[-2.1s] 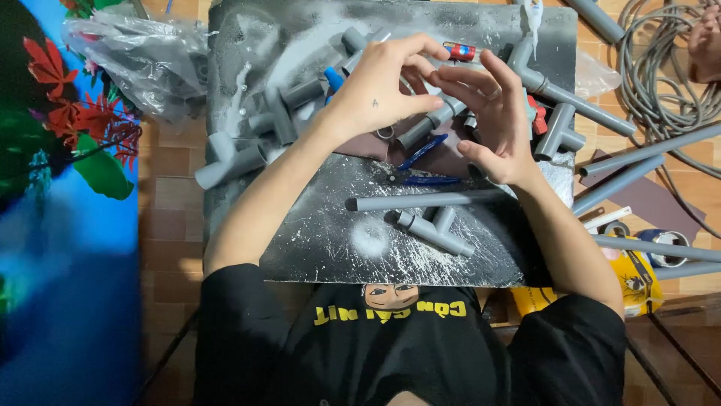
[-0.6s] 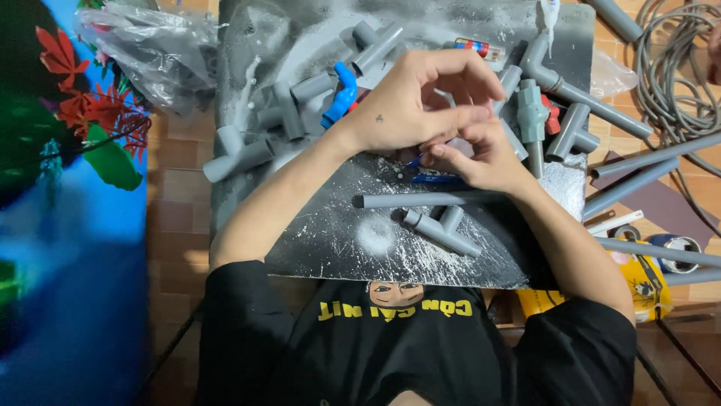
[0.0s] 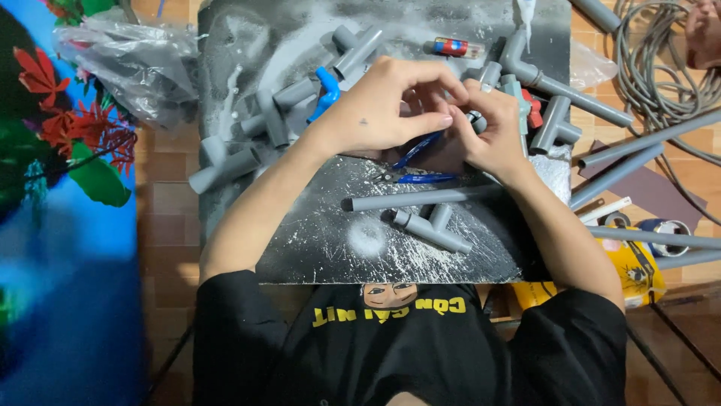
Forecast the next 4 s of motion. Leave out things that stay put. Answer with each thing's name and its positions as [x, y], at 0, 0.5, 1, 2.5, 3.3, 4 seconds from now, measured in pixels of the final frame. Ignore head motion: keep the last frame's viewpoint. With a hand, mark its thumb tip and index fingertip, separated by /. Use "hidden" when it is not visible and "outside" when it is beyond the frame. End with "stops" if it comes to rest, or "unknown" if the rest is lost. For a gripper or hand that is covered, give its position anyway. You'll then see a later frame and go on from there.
left hand: [441, 120]/[459, 103] [465, 97]/[476, 56] [451, 101]/[458, 82] [446, 64]/[471, 74] [430, 35]/[480, 43] [461, 83]/[483, 59]
right hand: [451, 115]/[445, 108] [440, 122]/[435, 120] [462, 103]/[459, 103] [449, 111]/[445, 103] [426, 134]/[420, 107] [446, 114]/[446, 109]

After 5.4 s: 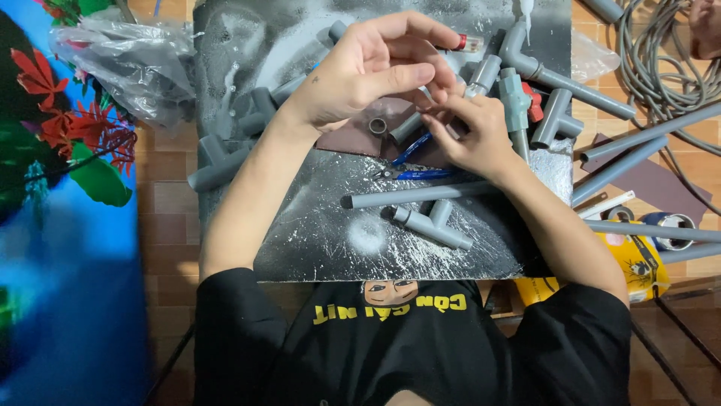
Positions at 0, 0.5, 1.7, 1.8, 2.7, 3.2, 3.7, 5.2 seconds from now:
left hand: [428, 80]/[454, 42] [442, 96]/[469, 57] [412, 66]/[420, 39] [407, 60]/[415, 34] outside outside outside/[366, 22] outside/[378, 15]
right hand: [429, 120]/[427, 108] [422, 130]/[426, 127] [452, 108]/[444, 102] [453, 112]/[447, 104] [435, 123]/[428, 110] [527, 43]/[541, 24] [479, 79]/[494, 42] [437, 114]/[435, 104]

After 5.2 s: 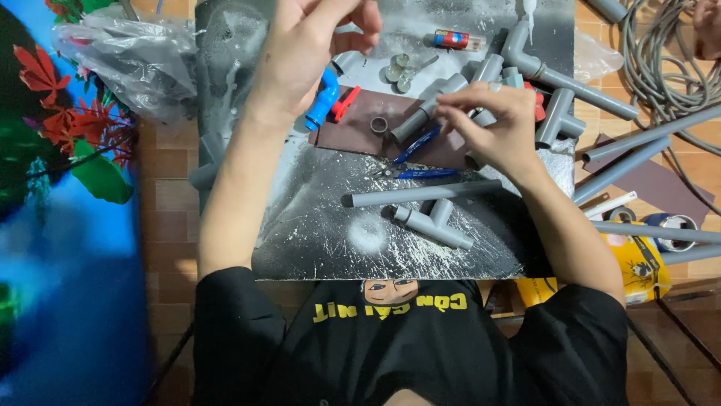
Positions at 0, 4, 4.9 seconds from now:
right hand: [437, 113]/[436, 104] [490, 58]/[491, 52] [487, 62]/[487, 54]

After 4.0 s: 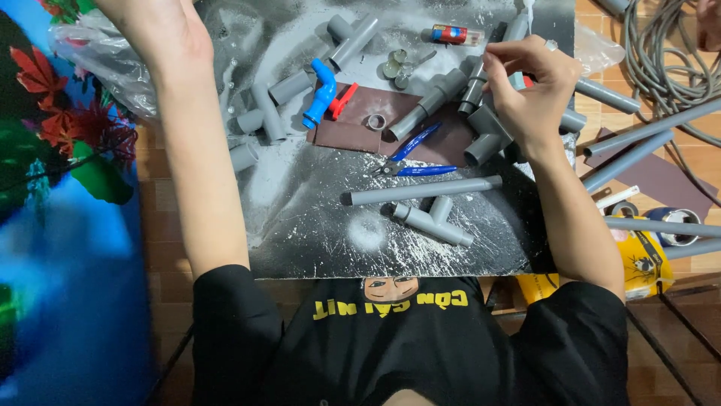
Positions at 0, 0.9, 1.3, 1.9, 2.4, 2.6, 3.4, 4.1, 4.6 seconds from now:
right hand: [486, 55]/[487, 49] [483, 59]/[483, 51] [484, 57]/[482, 51] [467, 68]/[467, 58] [469, 70]/[469, 59] [468, 72]/[467, 63] [466, 84]/[490, 51] [441, 122]/[441, 118] [407, 149]/[402, 152]

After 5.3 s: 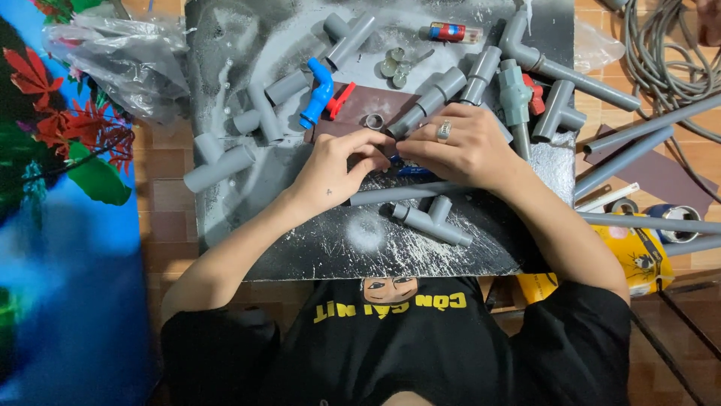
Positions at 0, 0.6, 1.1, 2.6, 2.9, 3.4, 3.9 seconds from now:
red and blue lighter: [454, 33] [454, 33] [454, 33] [454, 33] [446, 32] [470, 16] hidden
long grey pipe with elbow: [560, 72] [581, 90] [587, 102] [513, 106] stops
grey valve with red handle: [515, 97] hidden hidden [502, 138] [495, 142] stops
stepped grey pipe with coupling: [428, 103] [421, 105] [417, 102] [406, 96] stops
short grey pipe with coupling: [479, 77] [468, 82] [460, 80] [442, 79] [446, 73] stops
left hand: [378, 159]/[393, 147] [388, 209]/[388, 195] [386, 205]/[390, 191] stops
right hand: [403, 144]/[402, 145] [488, 55]/[515, 37] [520, 73]/[512, 68] [486, 62]/[476, 51] [472, 34]/[458, 17] [485, 34]/[481, 6] [464, 40]/[450, 32]

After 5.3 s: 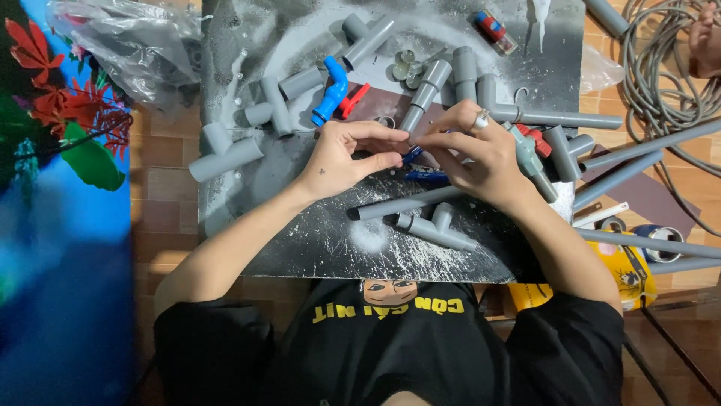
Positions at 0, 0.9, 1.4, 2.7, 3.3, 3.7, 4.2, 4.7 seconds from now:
small thin grey stick: hidden hidden hidden [482, 79] [469, 100] [465, 105] hidden hidden
left hand: [399, 158]/[404, 138] [399, 145]/[401, 141] [391, 146]/[399, 138] [394, 147]/[399, 140] [399, 142]/[401, 135] [398, 144]/[401, 136] stops
right hand: [425, 138]/[421, 143] [436, 125]/[442, 113] [548, 70]/[535, 59] [487, 92]/[486, 91] [467, 114]/[465, 110] [464, 120]/[463, 117] [427, 144]/[429, 144] [418, 146]/[412, 153]

